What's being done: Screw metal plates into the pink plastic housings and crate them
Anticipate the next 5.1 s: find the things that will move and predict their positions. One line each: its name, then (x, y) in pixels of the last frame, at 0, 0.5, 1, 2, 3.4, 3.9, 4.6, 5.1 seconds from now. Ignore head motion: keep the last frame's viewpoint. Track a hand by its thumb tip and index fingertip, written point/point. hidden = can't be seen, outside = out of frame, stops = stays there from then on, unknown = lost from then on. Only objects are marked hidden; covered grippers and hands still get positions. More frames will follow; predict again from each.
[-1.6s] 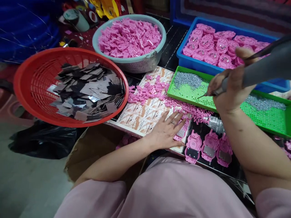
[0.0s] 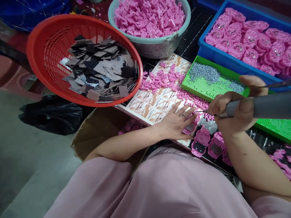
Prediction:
grey electric screwdriver: (260, 107) (256, 101) (267, 53) hidden outside outside (272, 107) outside
left hand: (193, 138)/(196, 116) (193, 139)/(195, 116) (194, 140)/(196, 116) (204, 111)/(204, 108) (201, 129)/(194, 128) (192, 123)/(191, 123) (196, 123)/(192, 124) (206, 131)/(198, 127)
right hand: (239, 103)/(244, 84) (220, 105)/(224, 92) (239, 41)/(242, 26) unknown

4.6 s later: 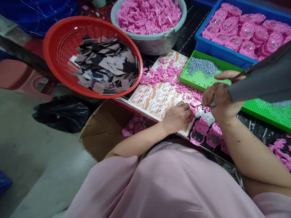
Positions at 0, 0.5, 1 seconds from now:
grey electric screwdriver: (256, 84) (283, 132) outside
left hand: (194, 115)/(191, 116) (204, 121)/(196, 118) (206, 125)/(202, 122)
right hand: (215, 87)/(218, 77) outside (273, 133)/(280, 107)

